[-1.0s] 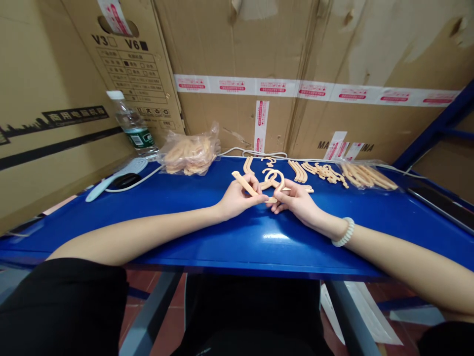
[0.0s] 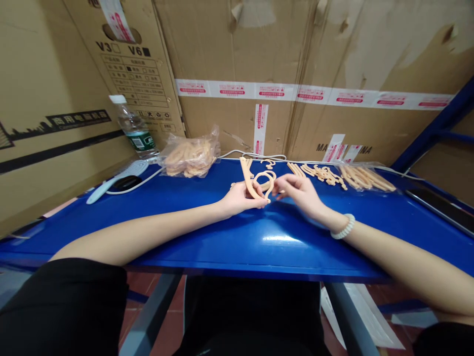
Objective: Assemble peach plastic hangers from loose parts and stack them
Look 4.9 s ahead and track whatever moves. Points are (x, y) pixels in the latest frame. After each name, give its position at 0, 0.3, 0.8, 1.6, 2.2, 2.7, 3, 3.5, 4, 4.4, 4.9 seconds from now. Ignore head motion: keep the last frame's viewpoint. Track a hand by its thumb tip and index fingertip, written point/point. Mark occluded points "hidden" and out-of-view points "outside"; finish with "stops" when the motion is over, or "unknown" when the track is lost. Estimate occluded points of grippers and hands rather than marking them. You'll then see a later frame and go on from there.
peach plastic hanger arm: (248, 179) (247, 179) (247, 179) (246, 180) (246, 185) (251, 182) (252, 181) (242, 171) (251, 175) (255, 184) (254, 195)
peach plastic hanger hook: (267, 179) (265, 178) (265, 177) (263, 179) (264, 182) (264, 185) (269, 181) (267, 165) (277, 154) (274, 167) (273, 177)
peach plastic hanger arm: (292, 168) (292, 168) (298, 171) (291, 152) (286, 176) (286, 184) (284, 180) (299, 177) (291, 178) (294, 186) (291, 197)
left hand: (271, 204)/(260, 196) (272, 202)/(259, 194) (272, 202)/(260, 194) (271, 202)/(259, 194) (270, 203)/(260, 193) (270, 206)/(261, 194) (271, 204)/(261, 194) (264, 187)/(252, 182) (243, 171)/(238, 167) (241, 180)/(239, 177) (242, 193)/(239, 190)
right hand: (277, 180)/(275, 187) (295, 177)/(293, 179) (294, 168)/(292, 170) (287, 172)/(292, 166) (273, 200)/(274, 191) (271, 205)/(274, 198) (269, 206)/(271, 198) (277, 186)/(283, 185) (303, 178)/(304, 178) (307, 187)/(307, 185) (305, 197)/(307, 198)

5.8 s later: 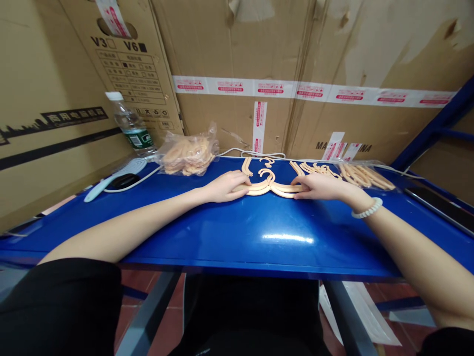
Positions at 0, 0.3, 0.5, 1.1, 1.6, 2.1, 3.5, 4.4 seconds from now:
left hand: (249, 190)/(250, 190) (247, 190)/(249, 190) (247, 190)/(248, 190) (245, 181)/(247, 183) (233, 175)/(235, 174) (238, 180)/(241, 181) (234, 174)/(238, 175) (235, 172)/(241, 171)
right hand: (295, 196)/(292, 188) (294, 194)/(292, 190) (294, 194)/(291, 189) (308, 196)/(302, 183) (302, 199)/(298, 188) (303, 196)/(301, 190) (309, 201)/(298, 183) (309, 201)/(299, 185)

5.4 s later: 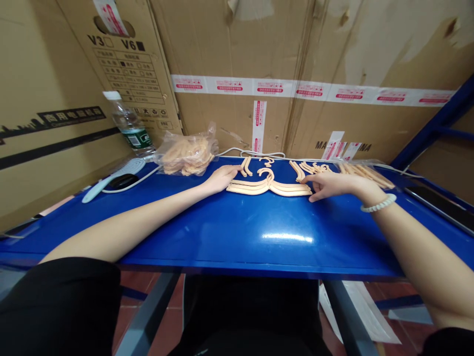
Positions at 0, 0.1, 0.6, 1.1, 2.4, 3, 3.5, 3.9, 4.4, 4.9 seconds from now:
peach plastic hanger arm: (242, 167) (242, 167) (242, 167) (243, 167) (242, 151) (254, 173) (238, 184) (239, 188) (243, 194) (242, 188)
peach plastic hanger hook: (268, 164) (268, 164) (268, 164) (268, 164) (271, 164) (283, 160) (280, 170) (276, 173) (278, 175) (279, 178)
left hand: (236, 170)/(244, 170) (233, 171)/(243, 168) (233, 171)/(237, 172) (232, 170)/(242, 169) (240, 159)/(247, 161) (262, 192)/(259, 181) (262, 191)/(250, 190) (263, 194)/(252, 196) (265, 199)/(257, 201) (268, 199)/(256, 194)
right hand: (310, 200)/(298, 183) (309, 200)/(299, 184) (310, 201)/(302, 185) (294, 169)/(290, 168) (274, 161)/(273, 161) (277, 180)/(284, 176) (272, 186)/(273, 189) (271, 189)/(272, 191) (272, 190)/(276, 193) (268, 192)/(275, 195)

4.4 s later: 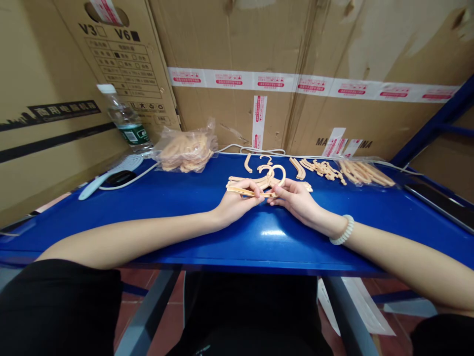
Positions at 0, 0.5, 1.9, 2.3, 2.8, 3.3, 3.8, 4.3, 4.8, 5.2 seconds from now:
peach plastic hanger arm: (244, 191) (243, 185) (242, 178) (242, 178) (242, 180) (242, 184) (244, 183) (248, 178) stops
peach plastic hanger hook: (280, 172) (280, 175) (267, 172) (267, 171) (268, 172) (268, 179) (265, 180) (262, 181) (265, 181) (268, 177)
peach plastic hanger arm: (297, 167) (297, 167) (296, 165) (307, 161) (286, 174) (295, 170) (284, 173) (285, 176) stops
left hand: (266, 196)/(257, 198) (269, 196)/(257, 191) (272, 197)/(266, 193) (274, 198)/(267, 195) (274, 198)/(265, 194) (272, 200)/(265, 194) (271, 204)/(264, 196) stops
right hand: (273, 188)/(277, 191) (269, 190)/(276, 193) (297, 176)/(293, 179) (301, 156)/(299, 157) (293, 166)/(290, 169) (277, 191)/(278, 177) (272, 195)/(271, 183) (271, 198)/(272, 189) (270, 199)/(272, 191) (269, 200)/(274, 194)

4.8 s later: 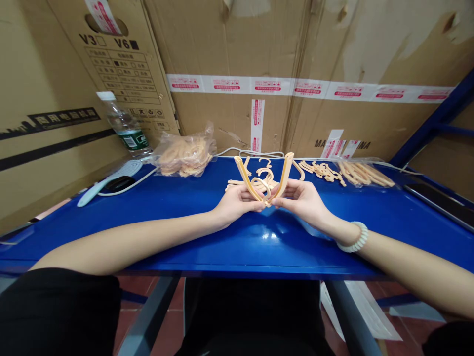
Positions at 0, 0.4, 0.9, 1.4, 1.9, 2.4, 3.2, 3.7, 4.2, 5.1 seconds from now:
peach plastic hanger arm: (247, 182) (246, 181) (244, 178) (233, 166) (250, 173) (249, 192) (250, 195) (252, 196) (254, 195) (246, 192)
peach plastic hanger hook: (263, 184) (266, 180) (267, 175) (262, 154) (269, 162) (274, 174) (272, 178) (271, 177) (270, 177) (268, 173)
peach plastic hanger arm: (284, 180) (283, 180) (284, 175) (288, 179) (289, 178) (289, 195) (289, 197) (288, 197) (286, 196) (289, 192)
left hand: (269, 209)/(262, 197) (269, 207)/(262, 198) (271, 202)/(262, 196) (251, 168)/(244, 169) (239, 174)/(235, 169) (236, 190)/(236, 187) (236, 194)/(233, 192) (244, 196)/(252, 180) (246, 193)/(252, 188) (236, 172)/(238, 175)
right hand: (269, 202)/(270, 194) (267, 203)/(272, 197) (268, 198)/(272, 189) (293, 182)/(291, 178) (303, 180)/(304, 181) (304, 194)/(308, 191) (306, 195)/(306, 194) (299, 199)/(292, 183) (297, 195)/(291, 186) (315, 176)/(312, 182)

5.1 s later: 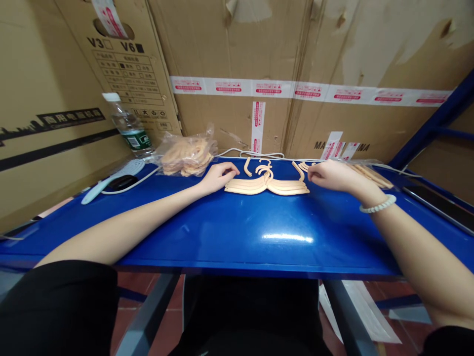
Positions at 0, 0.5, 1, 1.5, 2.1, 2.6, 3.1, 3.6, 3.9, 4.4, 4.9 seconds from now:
peach plastic hanger arm: (247, 167) (247, 167) (247, 167) (247, 167) (247, 167) (247, 167) (245, 164) (240, 165) (232, 163) (251, 156) (248, 173)
peach plastic hanger hook: (266, 161) (266, 161) (266, 161) (266, 161) (266, 161) (266, 161) (266, 161) (266, 159) (281, 148) (273, 171) (275, 171)
left hand: (236, 172)/(238, 175) (230, 173)/(234, 177) (231, 172)/(234, 176) (229, 173)/(234, 178) (238, 175)/(241, 172) (245, 178)/(249, 172) (239, 171)/(247, 175) (230, 173)/(241, 174) (233, 172)/(235, 175) (254, 171)/(258, 175) (266, 194)/(248, 190)
right hand: (314, 177)/(311, 183) (321, 189)/(318, 195) (320, 188)/(322, 196) (319, 189)/(321, 197) (320, 187)/(318, 192) (312, 176)/(313, 182) (280, 165)/(275, 165) (273, 165)/(270, 167) (284, 151)/(282, 151) (283, 170)/(280, 169) (282, 176)/(280, 177)

